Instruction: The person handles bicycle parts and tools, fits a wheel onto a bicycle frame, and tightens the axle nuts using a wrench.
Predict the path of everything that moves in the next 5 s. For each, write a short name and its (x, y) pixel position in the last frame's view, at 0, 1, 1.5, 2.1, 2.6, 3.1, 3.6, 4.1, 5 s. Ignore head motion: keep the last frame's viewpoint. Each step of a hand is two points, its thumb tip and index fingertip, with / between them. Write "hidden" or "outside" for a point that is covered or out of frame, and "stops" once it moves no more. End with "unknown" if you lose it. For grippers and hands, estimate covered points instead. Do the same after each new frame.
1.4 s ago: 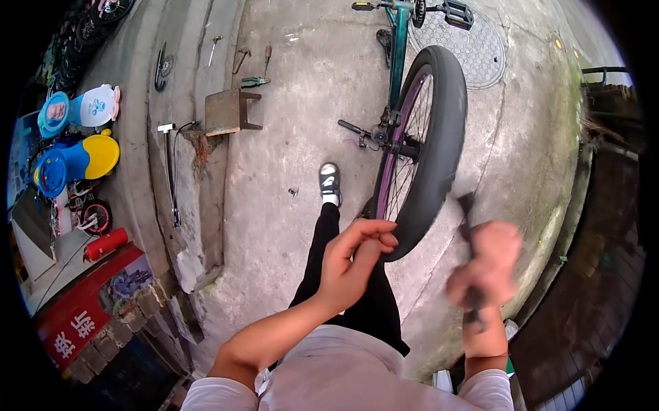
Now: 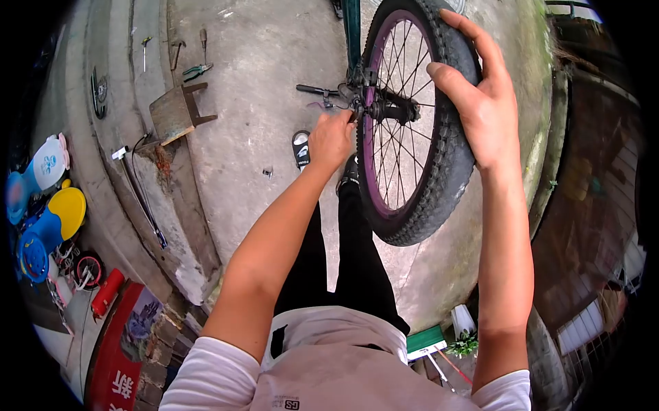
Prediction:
metal wrench: (348, 116) (354, 148) (346, 157) (351, 121) (348, 148) (349, 121) (355, 151) (348, 116) (357, 141)
left hand: (351, 123)/(348, 119) (360, 137)/(361, 146) (348, 132)/(354, 146) (352, 122)/(346, 120) (355, 123)/(361, 143) (350, 130)/(348, 128) (360, 132)/(364, 148) (347, 120)/(343, 113) (362, 156)/(363, 159)

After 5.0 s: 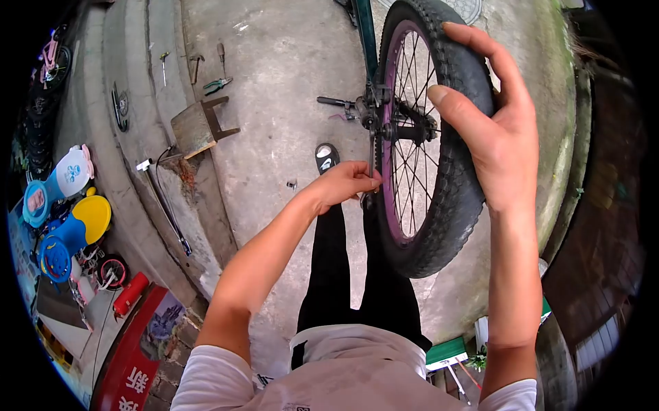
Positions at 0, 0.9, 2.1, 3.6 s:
metal wrench: (372, 162) (367, 119) (366, 137) (366, 156)
left hand: (377, 179)/(378, 181) (343, 106)/(340, 110) (353, 153)/(343, 150) (367, 160)/(357, 179)
right hand: (449, 91)/(456, 35) (444, 90)/(454, 34) (447, 89)/(455, 35) (444, 113)/(457, 51)

